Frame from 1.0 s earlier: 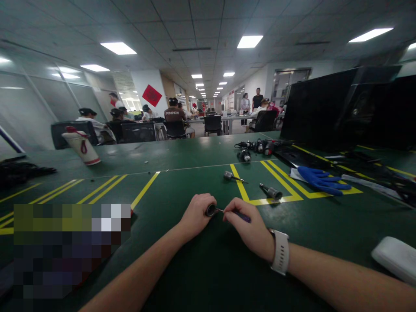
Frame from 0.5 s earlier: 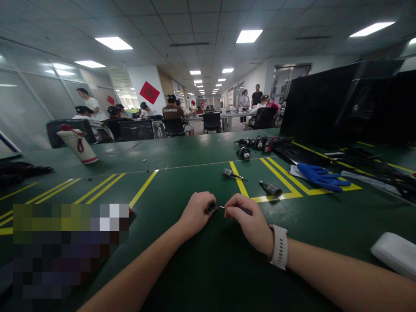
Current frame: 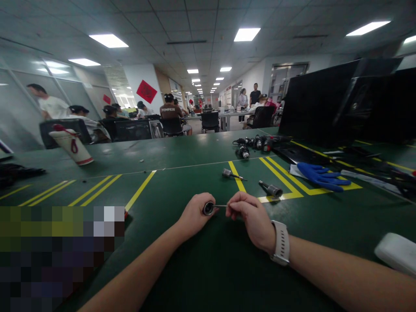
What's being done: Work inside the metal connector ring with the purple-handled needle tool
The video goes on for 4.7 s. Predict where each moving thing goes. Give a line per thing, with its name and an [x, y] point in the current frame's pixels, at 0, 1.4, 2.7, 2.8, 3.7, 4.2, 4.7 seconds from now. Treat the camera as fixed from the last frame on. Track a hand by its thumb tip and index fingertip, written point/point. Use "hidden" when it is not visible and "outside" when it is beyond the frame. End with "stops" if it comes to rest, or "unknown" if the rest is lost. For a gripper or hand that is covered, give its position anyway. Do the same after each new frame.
right hand: [232, 205]/[230, 208] [231, 209]/[230, 213] [231, 208]/[229, 211] [231, 209]/[229, 213] [230, 211]/[227, 217] [231, 209]/[229, 213] [231, 208]/[230, 210]

